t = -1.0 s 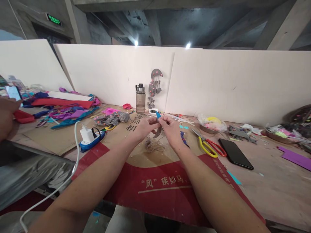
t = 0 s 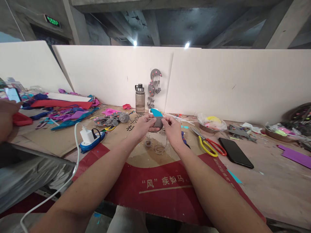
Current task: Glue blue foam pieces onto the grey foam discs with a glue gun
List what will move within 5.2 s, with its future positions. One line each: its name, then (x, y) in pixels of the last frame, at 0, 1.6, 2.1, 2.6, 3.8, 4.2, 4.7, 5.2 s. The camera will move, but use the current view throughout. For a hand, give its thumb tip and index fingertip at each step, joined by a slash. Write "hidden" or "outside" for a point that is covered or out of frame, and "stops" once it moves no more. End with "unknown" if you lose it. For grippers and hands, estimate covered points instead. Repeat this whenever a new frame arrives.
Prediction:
grey disc with blue foam piece and trailing twine: (157, 120) (156, 119) (158, 120) (158, 119) (152, 116) (149, 117) (153, 119) (154, 117)
left hand: (159, 119)/(156, 120) (157, 117)/(154, 119) (158, 118)/(155, 121) (157, 118)/(154, 120) (152, 114)/(150, 117) (150, 114)/(146, 118) (153, 116)/(152, 118) (155, 115)/(153, 119)
right hand: (163, 119)/(162, 121) (162, 119)/(161, 118) (163, 118)/(161, 119) (163, 118)/(161, 121) (161, 121)/(163, 121) (158, 124)/(157, 129) (161, 122)/(160, 116) (157, 125)/(160, 115)

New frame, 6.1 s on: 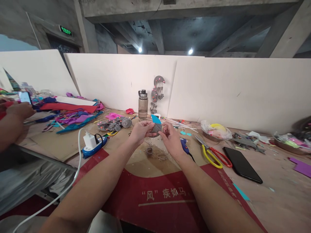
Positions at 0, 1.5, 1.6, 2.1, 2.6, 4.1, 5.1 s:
grey disc with blue foam piece and trailing twine: (157, 125) (158, 126) (157, 126) (158, 126) (157, 124) (159, 127) (149, 124)
left hand: (157, 123)/(154, 126) (158, 123)/(157, 126) (158, 123)/(157, 126) (158, 123)/(158, 127) (157, 123)/(155, 126) (161, 127)/(159, 129) (149, 122)/(149, 123)
right hand: (160, 132)/(161, 126) (163, 130)/(164, 125) (163, 130)/(163, 125) (163, 130)/(163, 127) (162, 130)/(165, 124) (166, 130)/(164, 130) (158, 135)/(156, 137)

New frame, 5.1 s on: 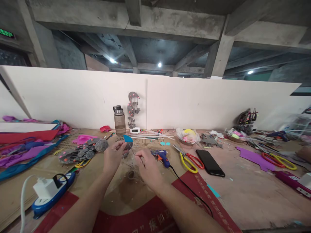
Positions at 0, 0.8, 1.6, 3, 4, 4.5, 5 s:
blue hot glue gun: (161, 156) (161, 156) (153, 138) (141, 148) (144, 147) (145, 146) (148, 152)

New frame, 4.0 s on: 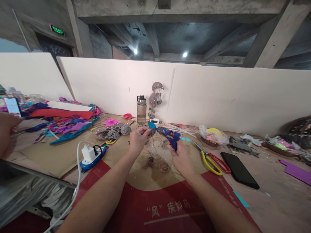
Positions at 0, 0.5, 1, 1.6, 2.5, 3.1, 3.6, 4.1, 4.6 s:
grey disc with blue foam piece and trailing twine: (152, 128) (151, 128) (152, 129) (155, 130) (156, 133) stops
blue hot glue gun: (172, 137) (174, 136) (179, 141) (189, 152) stops

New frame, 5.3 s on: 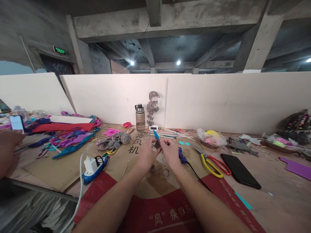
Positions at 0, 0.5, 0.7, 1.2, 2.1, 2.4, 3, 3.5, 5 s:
left hand: (161, 148)/(158, 142) (160, 142)/(155, 142) (159, 141)/(156, 142) (157, 140)/(155, 141) (153, 138)/(151, 140) (154, 138)/(152, 140) (155, 139)/(153, 141) stops

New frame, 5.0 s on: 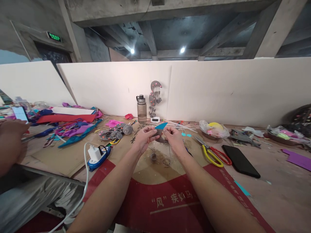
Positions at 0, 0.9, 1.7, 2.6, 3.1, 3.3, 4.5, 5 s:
grey disc with blue foam piece and trailing twine: (161, 131) (160, 132) (159, 132) (158, 132) (153, 127) (148, 127) (147, 125) (149, 127)
blue hot glue gun: (183, 147) (183, 147) (183, 147) (183, 147) (183, 147) (183, 147) (176, 144) hidden
left hand: (158, 130)/(154, 131) (158, 130)/(156, 130) (159, 133)/(157, 131) (159, 131)/(158, 133) (153, 127)/(150, 130) (148, 124)/(144, 128) (146, 123)/(145, 126) (149, 125)/(146, 128)
right hand: (164, 130)/(163, 132) (163, 131)/(163, 133) (160, 131)/(159, 133) (161, 132)/(160, 133) (158, 136)/(157, 134) (155, 139)/(154, 140) (182, 146)/(183, 148) unknown

